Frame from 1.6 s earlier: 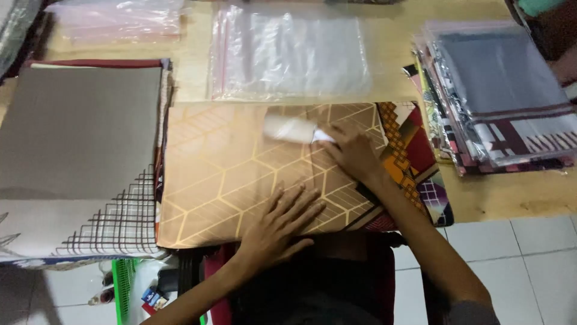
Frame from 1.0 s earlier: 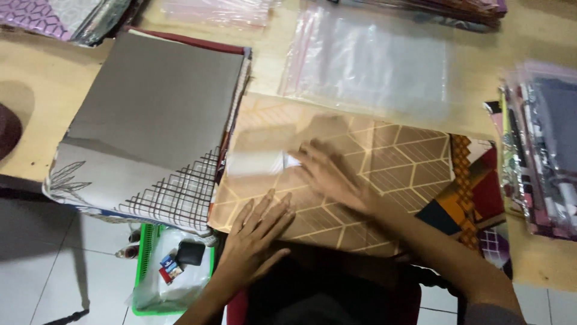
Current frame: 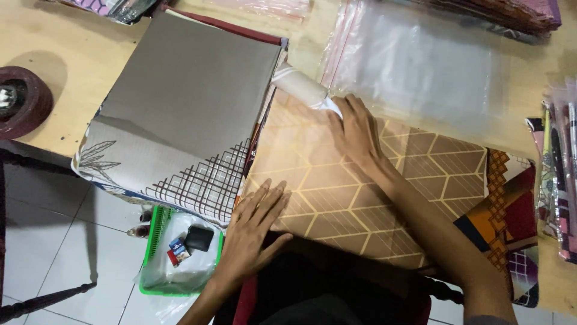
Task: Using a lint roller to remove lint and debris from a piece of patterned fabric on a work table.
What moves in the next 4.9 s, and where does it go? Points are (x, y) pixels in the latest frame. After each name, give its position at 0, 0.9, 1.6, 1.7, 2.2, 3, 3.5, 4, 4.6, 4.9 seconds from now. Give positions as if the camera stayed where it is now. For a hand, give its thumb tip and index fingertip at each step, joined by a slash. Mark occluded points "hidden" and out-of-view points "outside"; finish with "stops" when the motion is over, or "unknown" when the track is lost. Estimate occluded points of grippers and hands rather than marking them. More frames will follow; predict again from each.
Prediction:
white lint roller: (311, 94) (289, 211) (330, 215) (361, 223) (479, 260) (532, 266) (467, 201) (421, 179) (489, 180) (496, 183)
left hand: (293, 235)/(288, 194) (284, 124)/(306, 125) (308, 185)/(299, 151) (311, 187)/(301, 152) (315, 179)/(309, 148) (359, 203)/(358, 156) (363, 185)/(362, 139) (395, 166)/(400, 142) (400, 167)/(406, 144) (398, 167)/(407, 145)
right hand: (331, 111)/(332, 99) (311, 243)/(308, 224) (334, 250)/(319, 254) (366, 260)/(348, 263) (464, 294)/(445, 285) (514, 293)/(532, 289) (466, 242)/(477, 230) (420, 212)/(426, 200) (478, 209)/(488, 201) (486, 211)/(495, 203)

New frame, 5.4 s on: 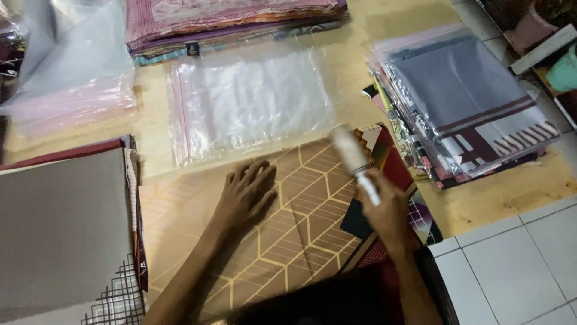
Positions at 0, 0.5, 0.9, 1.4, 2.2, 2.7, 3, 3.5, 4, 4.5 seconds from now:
white lint roller: (355, 162) (358, 165) (334, 186) (364, 189) (364, 213) (356, 230) (421, 214) (419, 219) (325, 165) (321, 207)
right hand: (359, 187)/(363, 176) (363, 192)/(365, 181) (347, 214)/(351, 197) (366, 224)/(376, 203) (371, 246)/(376, 230) (363, 262)/(366, 246) (413, 245)/(418, 241) (414, 251)/(411, 244) (334, 195)/(329, 192) (332, 238)/(326, 227)

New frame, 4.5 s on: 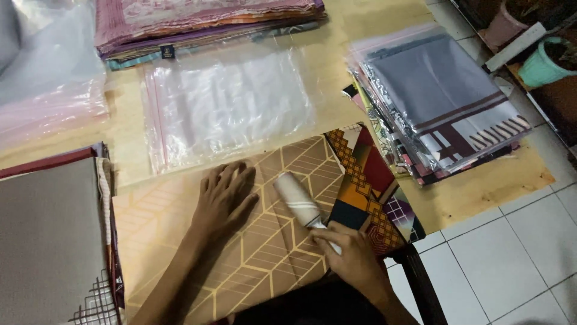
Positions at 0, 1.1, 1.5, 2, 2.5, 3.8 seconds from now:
white lint roller: (305, 209) (321, 235) (368, 215) (397, 205) (393, 209) (359, 231)
right hand: (317, 240)/(311, 230) (329, 270)/(324, 255) (365, 250)/(360, 242) (397, 239)/(390, 229) (392, 244)/(386, 236) (364, 269)/(354, 264)

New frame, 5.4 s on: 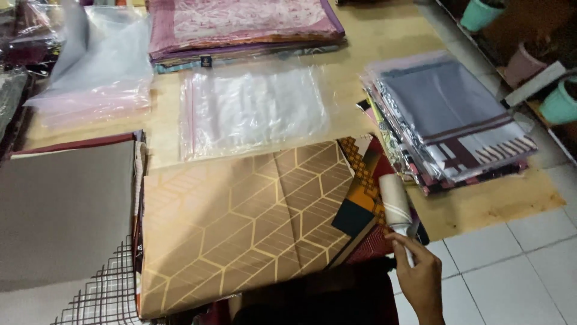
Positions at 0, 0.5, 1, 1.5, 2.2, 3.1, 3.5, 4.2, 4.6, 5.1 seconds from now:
white lint roller: (398, 215) (357, 231) (326, 241) (324, 244) (361, 235) (317, 245) (391, 202) (365, 141) (336, 120) (352, 94)
right hand: (396, 244)/(386, 238) (362, 263)/(353, 255) (335, 275)/(325, 266) (332, 278)/(323, 269) (362, 268)/(358, 267) (330, 278)/(322, 267) (386, 234)/(380, 224) (362, 167)/(382, 158) (343, 143)/(350, 139) (352, 115)/(363, 107)

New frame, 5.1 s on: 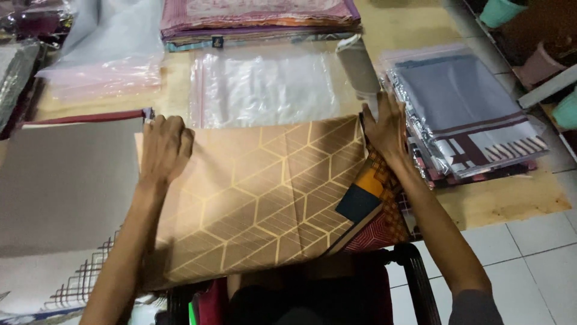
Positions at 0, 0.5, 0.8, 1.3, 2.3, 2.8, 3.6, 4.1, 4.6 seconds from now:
white lint roller: (362, 79) (343, 25) (332, 18) (330, 32) (421, 171) (425, 147) (430, 188) (453, 196) (446, 199)
tan geometric patterned fabric: (281, 199) (285, 173) (285, 161) (278, 159) (283, 171) (283, 171) (277, 166) (280, 165) (276, 160)
left hand: (189, 133)/(182, 137) (186, 69)/(182, 77) (198, 61)/(191, 66) (193, 80)/(183, 65) (205, 304)/(237, 262) (239, 255)/(230, 210) (173, 305)/(182, 272) (155, 298)/(156, 286) (163, 298)/(165, 289)
right hand: (361, 100)/(372, 93) (349, 49)/(359, 37) (340, 40)/(348, 33) (330, 53)/(334, 40) (418, 201)/(423, 202) (418, 179)/(422, 181) (420, 215)/(429, 229) (432, 227)/(433, 223) (429, 229)/(431, 229)

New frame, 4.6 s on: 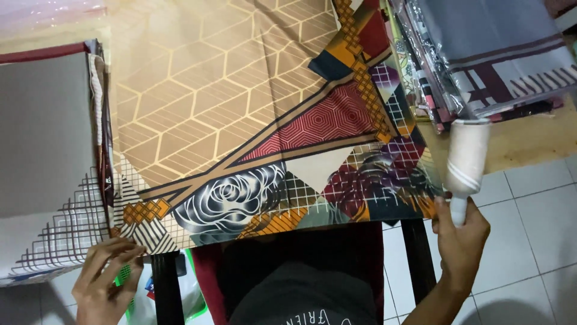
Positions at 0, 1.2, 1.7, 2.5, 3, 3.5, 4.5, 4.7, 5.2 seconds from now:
white lint roller: (466, 168) (446, 46) outside outside (330, 88) (338, 247) (339, 255) (339, 245) (305, 267)
tan geometric patterned fabric: (269, 110) (268, 106) (279, 125) (287, 130) (276, 104) (276, 100) (275, 103) (273, 102) (268, 106)
left hand: (141, 260)/(141, 250) (138, 77)/(124, 60) outside outside (165, 142)/(159, 111) (147, 236)/(130, 215) (140, 241)/(125, 220) (139, 245)/(126, 225) (113, 244)/(118, 238)
right hand: (439, 200)/(441, 199) (410, 85)/(424, 83) outside outside (357, 87)/(355, 78) (358, 222)/(336, 208) (344, 234)/(344, 213) (356, 225)/(348, 204) (316, 236)/(314, 215)

